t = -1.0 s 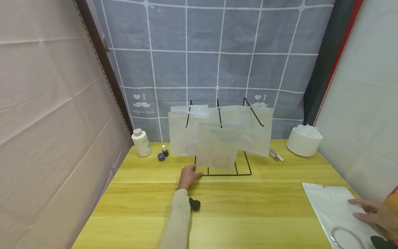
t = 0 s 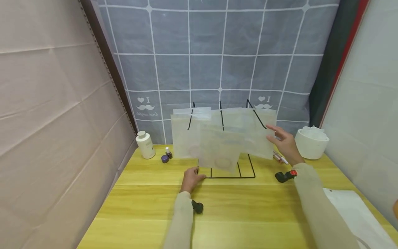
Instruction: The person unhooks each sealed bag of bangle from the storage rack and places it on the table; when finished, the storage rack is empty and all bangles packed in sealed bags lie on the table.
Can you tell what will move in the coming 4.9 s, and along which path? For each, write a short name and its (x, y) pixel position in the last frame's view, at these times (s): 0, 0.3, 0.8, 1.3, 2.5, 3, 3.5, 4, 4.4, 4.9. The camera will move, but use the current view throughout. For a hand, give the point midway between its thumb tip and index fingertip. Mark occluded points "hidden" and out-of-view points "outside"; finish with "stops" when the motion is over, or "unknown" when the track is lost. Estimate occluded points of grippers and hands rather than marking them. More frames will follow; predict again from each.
sealed bag with pale bangle: (258, 134) (258, 134) (260, 138) (264, 148) (297, 183) (299, 217) (301, 218) (310, 214) stops
right hand: (269, 131) (266, 129) (268, 132) (276, 140) (313, 175) (310, 201) (309, 207) (307, 203) (279, 172) (240, 147)

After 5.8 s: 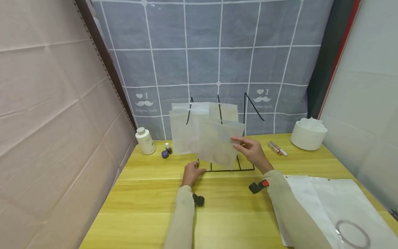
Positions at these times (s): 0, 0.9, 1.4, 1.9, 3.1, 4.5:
sealed bag with mauve bangle: (220, 143) (228, 150) (244, 190) (255, 201) (256, 197) (256, 197)
sealed bag with blue-gray bangle: (225, 113) (225, 113) (225, 113) (225, 113) (225, 113) (227, 138)
right hand: (233, 143) (240, 149) (257, 175) (265, 190) (236, 131) (236, 134)

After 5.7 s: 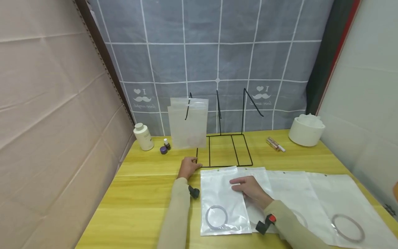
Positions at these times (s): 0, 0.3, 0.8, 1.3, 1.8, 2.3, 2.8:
sealed bag with blue-gray bangle: (223, 200) (218, 199) stops
left hand: (200, 163) (200, 163) (200, 163) (200, 162) (175, 139) (179, 125) unknown
right hand: (231, 187) (226, 187) (245, 166) (250, 162) stops

